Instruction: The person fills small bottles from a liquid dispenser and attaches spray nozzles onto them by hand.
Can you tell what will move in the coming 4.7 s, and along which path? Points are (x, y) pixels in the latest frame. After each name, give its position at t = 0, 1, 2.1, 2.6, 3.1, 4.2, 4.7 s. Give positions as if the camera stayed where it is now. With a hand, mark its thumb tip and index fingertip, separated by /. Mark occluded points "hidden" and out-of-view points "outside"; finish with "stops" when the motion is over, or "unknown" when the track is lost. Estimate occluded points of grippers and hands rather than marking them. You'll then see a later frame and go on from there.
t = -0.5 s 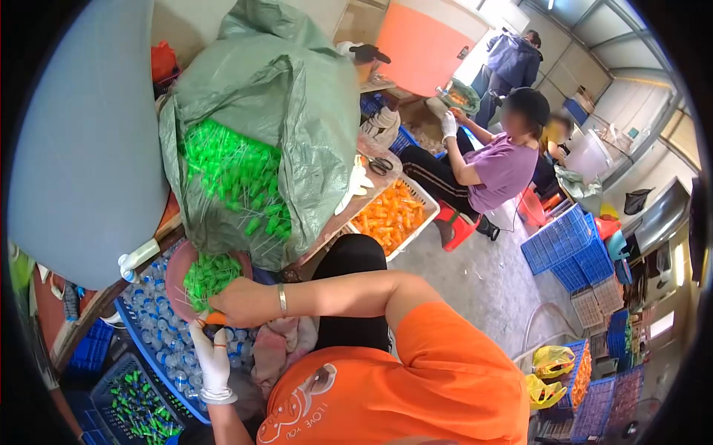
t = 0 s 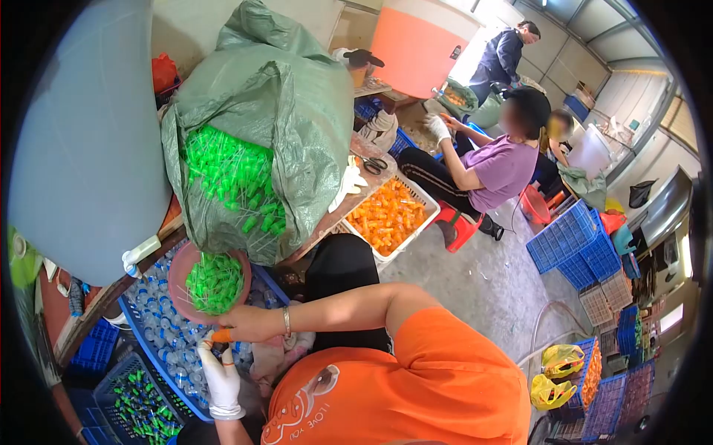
left hand: (222, 351)/(207, 335) (222, 378)/(216, 375) (215, 381)/(209, 380) (210, 382)/(211, 384) (213, 386)/(206, 386) (218, 374)/(209, 371) outside
right hand: (220, 342)/(218, 329) (250, 388)/(246, 382) (296, 284)/(294, 311) (522, 237)/(498, 264) (485, 219)/(458, 244) (354, 269)/(336, 335) (180, 298)/(214, 371)

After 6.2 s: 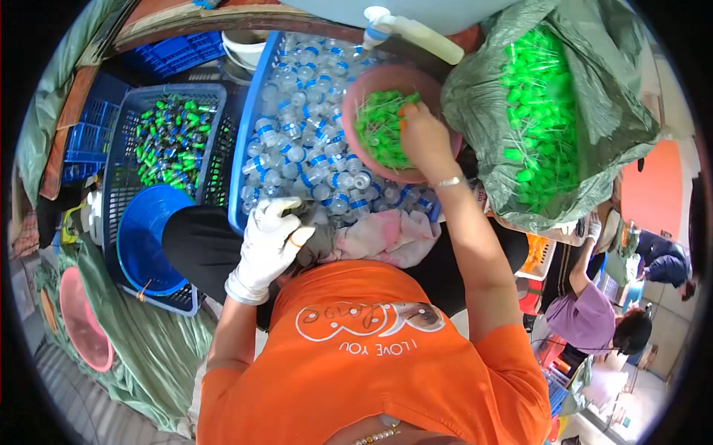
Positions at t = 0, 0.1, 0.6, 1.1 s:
green spray nozzle with dip tube: hidden hidden (406, 114) (423, 106)
left hand: (306, 228)/(299, 221) (310, 215)/(301, 210) (315, 110)/(316, 101) (344, 84)/(343, 70)
right hand: (404, 124)/(406, 116) (402, 118)/(406, 109) (404, 122)/(410, 111) (401, 112)/(414, 96)

